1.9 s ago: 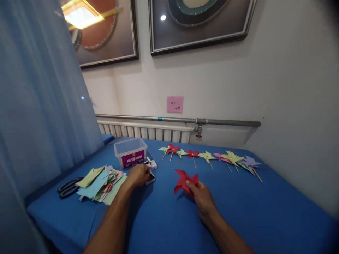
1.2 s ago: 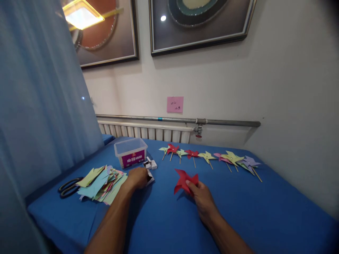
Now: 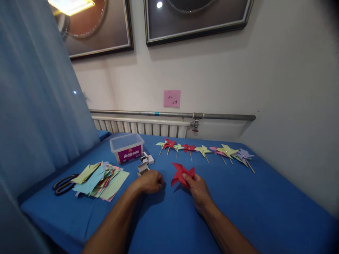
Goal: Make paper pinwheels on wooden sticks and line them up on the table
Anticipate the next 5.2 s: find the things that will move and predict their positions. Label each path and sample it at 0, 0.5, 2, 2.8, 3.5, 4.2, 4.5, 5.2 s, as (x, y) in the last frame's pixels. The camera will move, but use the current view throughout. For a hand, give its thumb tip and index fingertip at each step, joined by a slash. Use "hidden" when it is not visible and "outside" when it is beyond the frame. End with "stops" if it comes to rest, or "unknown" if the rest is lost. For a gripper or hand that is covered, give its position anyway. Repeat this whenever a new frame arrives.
left hand: (160, 188)/(162, 190) (165, 191)/(166, 191) (163, 187)/(165, 189) (173, 173)/(175, 174) (174, 177)/(176, 179) (173, 177)/(176, 178) (174, 177)/(177, 179) (177, 175)/(176, 174)
right hand: (181, 173)/(182, 175) (182, 172)/(182, 174) (182, 172)/(183, 174) (182, 171)/(181, 172) (177, 173)/(176, 172) (177, 174)/(175, 174) (178, 173)/(176, 172) (179, 172)/(177, 172)

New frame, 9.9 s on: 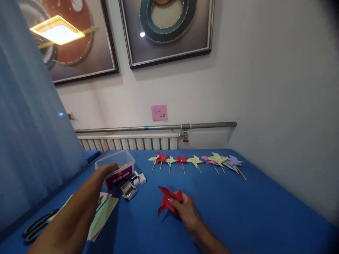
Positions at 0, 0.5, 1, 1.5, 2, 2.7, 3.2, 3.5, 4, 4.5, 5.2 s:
red paper pinwheel: (169, 200) (169, 200) (170, 200) (169, 200) (172, 197) (172, 197) (177, 192) stops
wooden stick: hidden hidden hidden hidden (132, 157) (161, 183) (164, 200) (165, 200) (165, 199) (166, 199) (168, 201)
left hand: (116, 173)/(116, 170) (118, 179)/(118, 176) (120, 181)/(119, 180) (118, 180)/(117, 179) (126, 165)/(128, 166) (160, 188)/(159, 192) (164, 202)/(161, 208) (164, 202)/(162, 207) (164, 201)/(161, 207) (164, 201)/(162, 207) (165, 203)/(164, 210)
right hand: (169, 198)/(169, 198) (168, 198)/(169, 198) (168, 198)/(169, 197) (168, 198)/(169, 197) (169, 195)/(170, 194) (169, 195)/(171, 194) (173, 190)/(178, 190) stops

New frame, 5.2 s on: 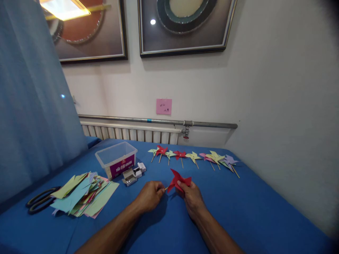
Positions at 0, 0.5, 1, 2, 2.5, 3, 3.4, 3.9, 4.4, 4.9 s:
red paper pinwheel: (179, 182) (179, 181) (179, 180) (179, 181) (179, 181) (180, 180) (189, 176) (185, 171) (179, 159) (185, 159)
wooden stick: (167, 188) (166, 188) (167, 188) (167, 189) (167, 189) (169, 189) (171, 186) (171, 184) (170, 177) (177, 176)
right hand: (175, 180)/(178, 179) (175, 179)/(179, 179) (176, 178)/(180, 179) (176, 178)/(180, 178) (177, 179)/(181, 179) (178, 177)/(182, 178) (185, 175)/(190, 176) (186, 171)/(188, 175) (172, 179)/(172, 188) (171, 181)/(173, 187)

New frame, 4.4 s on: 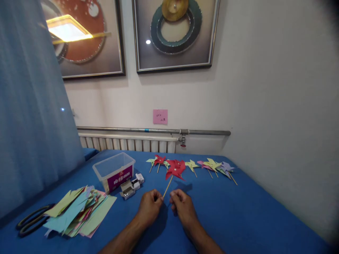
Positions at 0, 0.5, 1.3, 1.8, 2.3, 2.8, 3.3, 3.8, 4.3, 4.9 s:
red paper pinwheel: (175, 169) (181, 168) (176, 165) (187, 158) (201, 158) (201, 163) stops
wooden stick: (168, 187) (174, 186) (172, 185) (190, 177) (206, 172) (206, 175) stops
left hand: (161, 197)/(161, 202) (166, 202)/(165, 207) (165, 202)/(166, 209) (166, 205)/(165, 211) (166, 210)/(167, 215) (166, 212)/(168, 217) (166, 212)/(168, 217) (161, 203)/(160, 208) (160, 202)/(159, 205) (121, 205)/(124, 208)
right hand: (170, 190)/(171, 199) (169, 192)/(171, 198) (168, 197)/(169, 202) (192, 187)/(192, 190) (210, 179)/(208, 182) (209, 179)/(210, 182) (208, 179)/(209, 182) (181, 185)/(184, 192) (167, 214)/(170, 226) (168, 211)/(176, 225)

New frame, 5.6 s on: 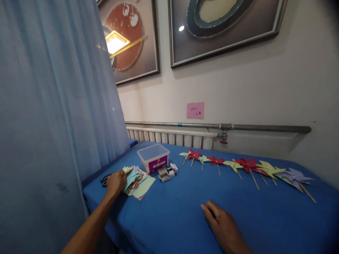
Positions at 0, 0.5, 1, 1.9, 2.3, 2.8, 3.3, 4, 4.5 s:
yellow slit paper square: (127, 170) (122, 171) (177, 179) (209, 192) (210, 195) (213, 197) (212, 197) (208, 194) (207, 195)
left hand: (124, 173)/(124, 177) (114, 165)/(117, 166) (174, 167)/(174, 172) (204, 183)/(198, 185) (201, 186)/(197, 185) (199, 191)/(206, 194) (199, 191)/(206, 194) (209, 193)/(203, 194) (206, 193)/(200, 193)
right hand: (201, 205)/(210, 219) (201, 204)/(209, 218) (208, 184)/(199, 194) (213, 186)/(207, 186) (212, 188)/(207, 187) (214, 187)/(209, 188) (210, 190)/(208, 188) (208, 190)/(208, 190) (207, 190)/(206, 189)

